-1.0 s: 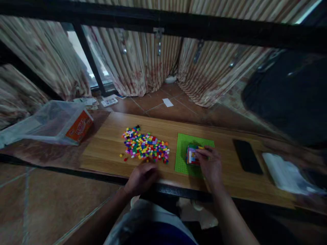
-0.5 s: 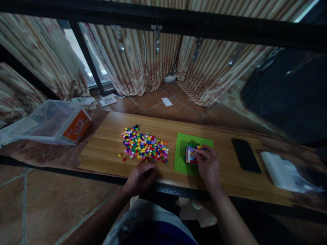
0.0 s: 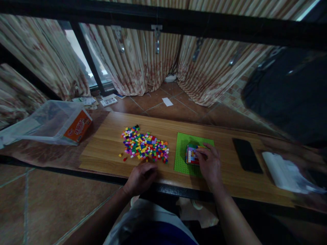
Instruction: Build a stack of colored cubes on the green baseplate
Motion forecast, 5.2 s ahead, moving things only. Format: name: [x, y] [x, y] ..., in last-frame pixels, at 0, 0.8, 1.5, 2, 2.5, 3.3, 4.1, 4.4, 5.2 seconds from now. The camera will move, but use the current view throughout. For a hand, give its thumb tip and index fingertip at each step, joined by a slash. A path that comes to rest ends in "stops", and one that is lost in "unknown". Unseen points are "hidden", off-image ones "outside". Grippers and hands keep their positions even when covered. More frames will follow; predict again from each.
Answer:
right hand: [198, 151]/[196, 152] [200, 150]/[203, 145] [196, 148]/[199, 145] [180, 161]/[176, 159] [167, 164]/[163, 163] [196, 151]/[194, 150] [200, 150]/[200, 148] [195, 148]/[199, 145] [208, 150]/[206, 148]

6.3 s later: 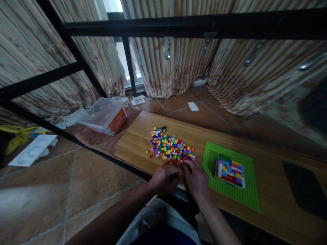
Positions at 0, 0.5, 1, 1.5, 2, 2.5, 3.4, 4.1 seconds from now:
small yellow brick: hidden hidden hidden [177, 167] [178, 169] [193, 169] [242, 175] [227, 164]
left hand: [178, 179]/[183, 176] [177, 179]/[182, 179] [180, 176]/[182, 176] [179, 171]/[180, 170] [178, 169]/[178, 172] [178, 166]/[178, 166] [177, 162]/[177, 160] [177, 164]/[177, 166]
right hand: [186, 165]/[182, 162] [172, 153]/[170, 147] [177, 155]/[176, 153] [180, 171]/[176, 170] [179, 171]/[175, 169] [196, 170]/[193, 165] [243, 175]/[241, 172] [227, 166]/[226, 165]

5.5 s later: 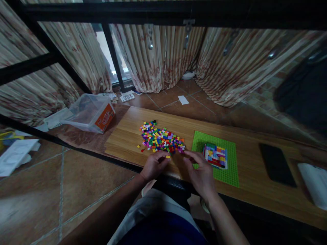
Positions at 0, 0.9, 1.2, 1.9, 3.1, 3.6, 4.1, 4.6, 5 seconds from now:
small yellow brick: [168, 157] [185, 159] [210, 157] [210, 152] hidden hidden hidden hidden hidden
left hand: [170, 159]/[171, 159] [171, 162]/[172, 160] [170, 162]/[171, 161] [170, 162]/[171, 160] [168, 162]/[171, 161] [162, 160]/[167, 159] [166, 173]/[172, 172] stops
right hand: [187, 159]/[184, 153] [187, 161]/[184, 161] [214, 160]/[212, 158] [213, 152]/[213, 153] [210, 161]/[208, 160] [174, 163]/[171, 161] [177, 155]/[174, 154] [170, 153]/[168, 153] [172, 151]/[169, 148]

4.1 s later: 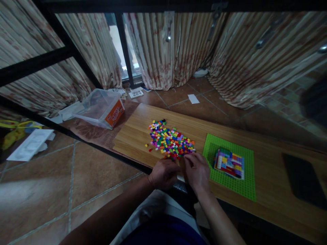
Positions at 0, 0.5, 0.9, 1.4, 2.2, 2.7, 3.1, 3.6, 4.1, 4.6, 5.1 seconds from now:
small red brick: hidden hidden hidden hidden hidden [184, 166] [230, 162] [223, 160] [223, 159] hidden hidden
left hand: [174, 176]/[180, 175] [174, 177]/[178, 176] [175, 176]/[179, 175] [176, 174]/[180, 173] [177, 163]/[178, 164] [178, 164]/[176, 169] [179, 165]/[178, 169] [179, 165]/[178, 170] [179, 165]/[177, 170] [179, 166]/[179, 169] [179, 166]/[179, 167]
right hand: [186, 158]/[183, 157] [179, 155]/[177, 155] [181, 153]/[178, 150] [180, 154]/[178, 150] [180, 162]/[177, 161] [184, 168]/[181, 166] [237, 165]/[230, 161] [228, 162]/[221, 160] [227, 161]/[219, 160] [236, 167]/[226, 160] [232, 171]/[221, 161]

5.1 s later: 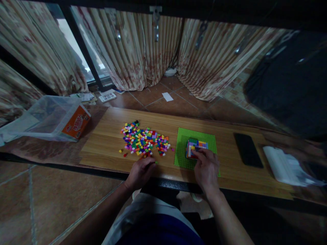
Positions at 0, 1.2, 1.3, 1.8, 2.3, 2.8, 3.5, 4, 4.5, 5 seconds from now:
small lime green brick: hidden hidden hidden [196, 163] [207, 154] [198, 147] [196, 147] hidden hidden hidden
left hand: [155, 165]/[156, 166] [155, 164]/[155, 169] [155, 165]/[155, 169] [155, 167]/[157, 165] [156, 167]/[158, 166] [156, 168]/[157, 166] [156, 167]/[157, 166] [156, 167]/[158, 166] [157, 168]/[158, 167] [157, 171]/[158, 172]
right hand: [200, 158]/[191, 152] [158, 169]/[151, 161] [158, 168]/[151, 162] [197, 167]/[195, 161] [207, 156]/[207, 152] [203, 149]/[196, 147] [199, 148]/[195, 151] [199, 150]/[194, 149] [216, 154]/[212, 151] [177, 167]/[172, 164]

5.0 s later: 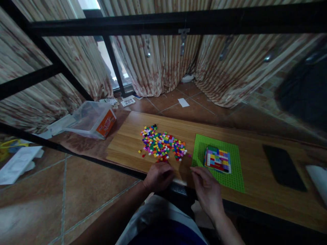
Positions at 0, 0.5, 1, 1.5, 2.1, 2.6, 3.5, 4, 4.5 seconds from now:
small pale brick: hidden hidden hidden hidden [184, 160] [228, 164] [217, 157] hidden hidden
right hand: [194, 173]/[189, 170] [173, 160]/[168, 159] [168, 154]/[163, 155] [166, 155]/[164, 155] [183, 162]/[181, 159] [229, 166]/[227, 163] [219, 158]/[218, 155] [219, 153]/[226, 149] [219, 153]/[224, 149]

